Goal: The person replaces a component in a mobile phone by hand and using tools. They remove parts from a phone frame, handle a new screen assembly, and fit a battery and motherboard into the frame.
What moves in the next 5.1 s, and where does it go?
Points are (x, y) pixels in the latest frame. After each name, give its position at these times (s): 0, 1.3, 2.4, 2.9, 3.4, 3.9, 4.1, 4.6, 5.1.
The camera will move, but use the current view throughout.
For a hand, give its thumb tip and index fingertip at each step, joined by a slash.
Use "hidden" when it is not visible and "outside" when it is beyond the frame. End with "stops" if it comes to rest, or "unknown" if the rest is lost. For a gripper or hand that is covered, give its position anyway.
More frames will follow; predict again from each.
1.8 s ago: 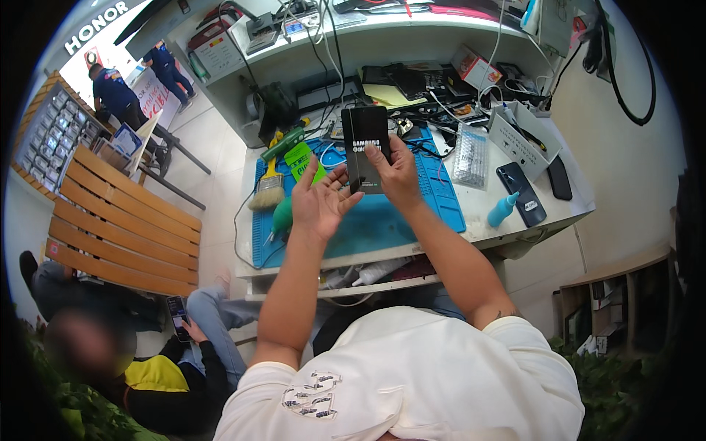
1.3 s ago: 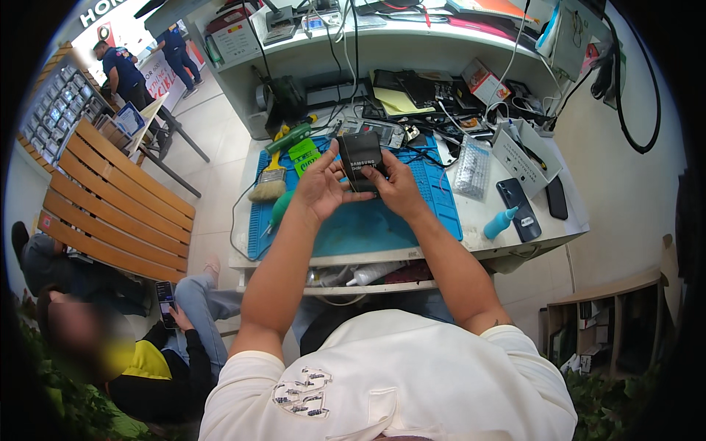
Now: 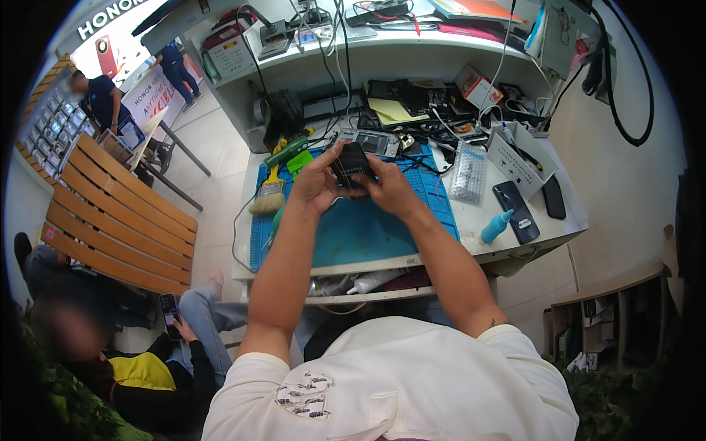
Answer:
black Samsung phone with open back: (353, 166) (347, 162) (371, 144) (374, 140) (375, 140) (356, 162) (349, 168) (335, 172) (344, 173)
left hand: (336, 142)/(352, 146) (326, 124)/(350, 143) (341, 144)/(349, 138) (331, 154)/(335, 150) (357, 171)/(357, 173) (352, 174)/(349, 156) (347, 180)/(345, 158) (330, 184)/(329, 161) (339, 183)/(336, 164)
right hand: (357, 177)/(357, 164) (354, 171)/(355, 160) (379, 134)/(374, 131) (382, 129)/(378, 124) (385, 127)/(381, 123) (359, 151)/(354, 151) (368, 156)/(359, 156) (355, 194)/(348, 188) (363, 194)/(359, 187)

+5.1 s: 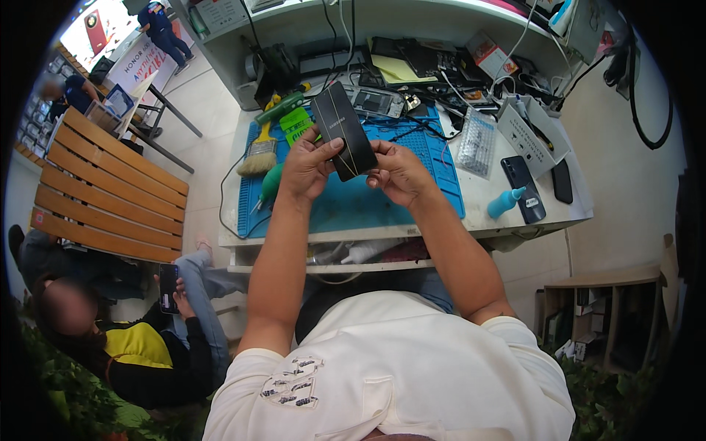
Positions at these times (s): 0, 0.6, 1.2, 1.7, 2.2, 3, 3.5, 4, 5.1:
black Samsung phone with open back: (343, 131) (342, 129) (345, 123) (340, 124) (341, 124) (349, 131) (349, 135) (357, 155) (359, 159)
left hand: (337, 142)/(335, 122) (339, 139)/(331, 121) (354, 136)/(336, 119) (350, 135)/(334, 120) (349, 134)/(333, 120) (351, 141)/(339, 118) (351, 147)/(339, 124) (348, 155)/(349, 147) (358, 144)/(352, 129)
right hand: (363, 155)/(359, 147) (358, 166)/(359, 155) (364, 156)/(369, 154) (371, 154)/(379, 145) (373, 162)/(381, 149) (363, 175)/(361, 162) (371, 182)/(366, 164) (382, 175)/(370, 149) (369, 136)/(371, 135)

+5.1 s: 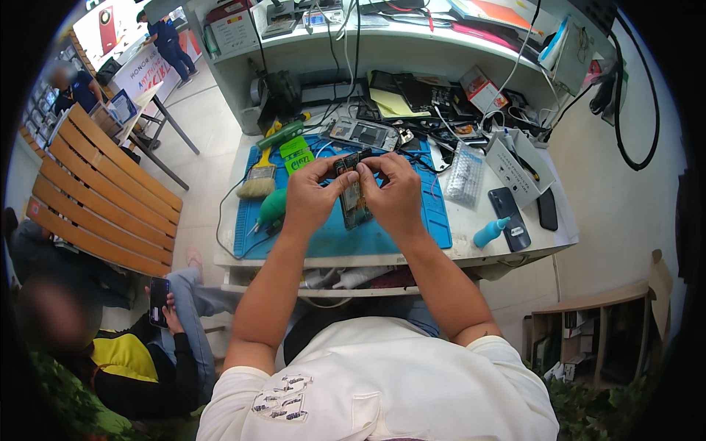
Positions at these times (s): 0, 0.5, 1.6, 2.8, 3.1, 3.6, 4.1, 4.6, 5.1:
black Samsung phone with open back: (354, 190) (358, 196) (359, 197) (352, 174) (355, 173) (353, 168) (353, 172) (358, 181) (347, 188)
left hand: (354, 176)/(349, 161) (362, 183)/(358, 165) (356, 187)/(357, 171) (358, 196)/(354, 184) (358, 190)/(358, 181) (355, 190)/(358, 182) (353, 189)/(355, 183) (355, 190)/(351, 175) (351, 200)/(347, 179)
right hand: (365, 168)/(367, 168) (371, 167)/(376, 171) (370, 176)/(369, 164) (366, 197)/(368, 193) (367, 194)/(370, 193) (363, 191)/(369, 192) (366, 188)/(370, 186) (359, 191)/(363, 193) (352, 198)/(355, 199)

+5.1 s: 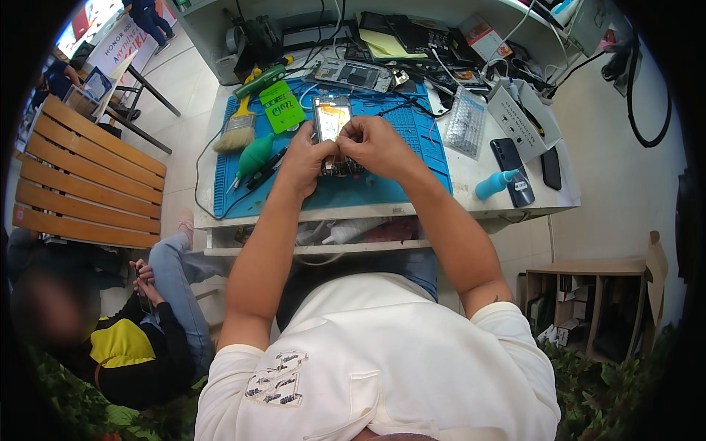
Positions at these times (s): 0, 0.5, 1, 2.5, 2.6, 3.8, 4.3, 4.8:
black Samsung phone with open back: (334, 132) (335, 130) (325, 124) (332, 125) (333, 124) (347, 139) (350, 144) (350, 144)
left hand: (340, 145)/(334, 123) (341, 145)/(331, 117) (340, 138)/(324, 114) (339, 141)/(322, 111) (341, 142)/(323, 110) (328, 133)/(330, 129) (330, 132)/(332, 137) (330, 132)/(331, 140)
right hand: (341, 143)/(344, 144) (343, 154)/(345, 147) (347, 151)/(353, 144) (365, 129)/(377, 139) (366, 126)/(377, 138) (368, 136)/(362, 142) (371, 133)/(370, 146) (371, 129)/(371, 147)

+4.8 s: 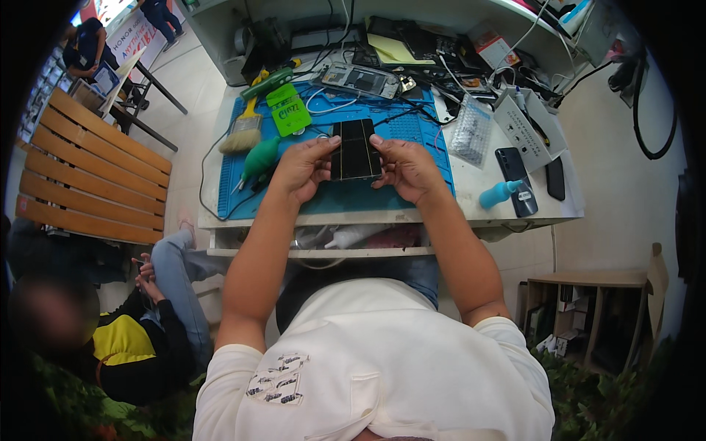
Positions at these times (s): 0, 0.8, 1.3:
right hand: (376, 135)/(376, 154) (359, 141)/(364, 172) (377, 134)/(362, 166)

